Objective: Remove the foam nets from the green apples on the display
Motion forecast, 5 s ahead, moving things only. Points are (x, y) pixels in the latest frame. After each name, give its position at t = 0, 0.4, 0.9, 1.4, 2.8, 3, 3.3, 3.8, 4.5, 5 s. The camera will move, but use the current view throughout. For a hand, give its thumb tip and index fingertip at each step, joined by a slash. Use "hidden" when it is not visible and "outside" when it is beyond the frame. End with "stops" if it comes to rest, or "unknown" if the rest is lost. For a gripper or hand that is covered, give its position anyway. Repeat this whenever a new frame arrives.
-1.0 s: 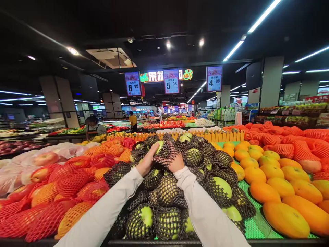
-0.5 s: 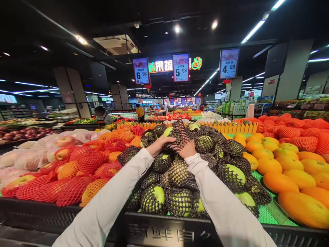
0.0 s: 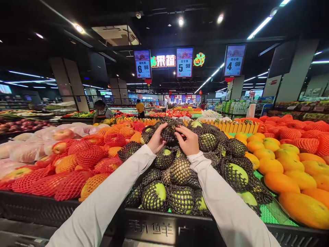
green apple: (170, 134) (177, 133) (178, 134) (177, 134) (175, 134) (175, 132) (176, 129) (141, 118) hidden hidden
black foam net: (171, 132) (175, 130) (177, 131) (174, 132) (171, 131) (172, 130) (174, 128) (138, 117) hidden hidden
left hand: (169, 123)/(171, 126) (176, 129)/(176, 131) (174, 129)/(174, 130) (166, 123)/(163, 135) (168, 126)/(161, 122) (166, 125)/(160, 120) (173, 129)/(175, 127) (146, 119)/(129, 121) (155, 129)/(146, 121) (142, 136)/(138, 136)
right hand: (177, 133)/(174, 130) (173, 138)/(177, 128) (172, 140)/(180, 125) (174, 141)/(179, 126) (174, 142)/(176, 127) (174, 140)/(179, 127) (172, 139)/(182, 125) (179, 131)/(179, 130) (179, 131)/(179, 131) (177, 134)/(176, 137)

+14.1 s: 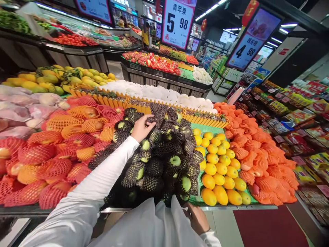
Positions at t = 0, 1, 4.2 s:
bunch of black foam nets: (158, 115) (155, 197) hidden
left hand: (156, 123)/(154, 118) (146, 195)/(144, 197) (154, 218)/(152, 184)
right hand: (186, 208)/(183, 210) (166, 192)/(168, 190) (152, 200)/(152, 205)

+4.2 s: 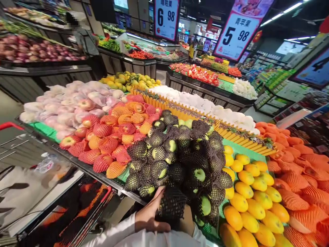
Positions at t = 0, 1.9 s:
green apple in black net: (172, 204) (164, 123)
left hand: (166, 229)/(171, 190) (169, 127)/(166, 121)
right hand: (168, 207)/(167, 213) (198, 166)/(195, 163)

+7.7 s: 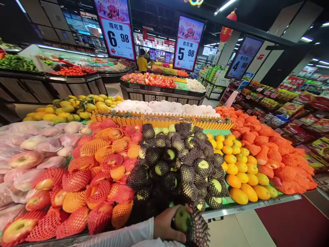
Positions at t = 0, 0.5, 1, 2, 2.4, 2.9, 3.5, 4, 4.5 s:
green apple: (182, 220) (192, 197) (212, 206) (195, 206) (157, 167) hidden hidden hidden hidden
black foam net: hidden (193, 198) (213, 205) (197, 207) (159, 168) hidden hidden hidden hidden
bare green apple: hidden hidden hidden hidden hidden hidden hidden (168, 128) (179, 167)
left hand: (184, 246)/(189, 212) (182, 188)/(190, 192) (212, 209)/(210, 197) (201, 227)/(195, 190) (160, 171)/(154, 157) (165, 150)/(168, 145) (159, 132)/(161, 131) (168, 133)/(168, 122) (184, 176)/(184, 165)

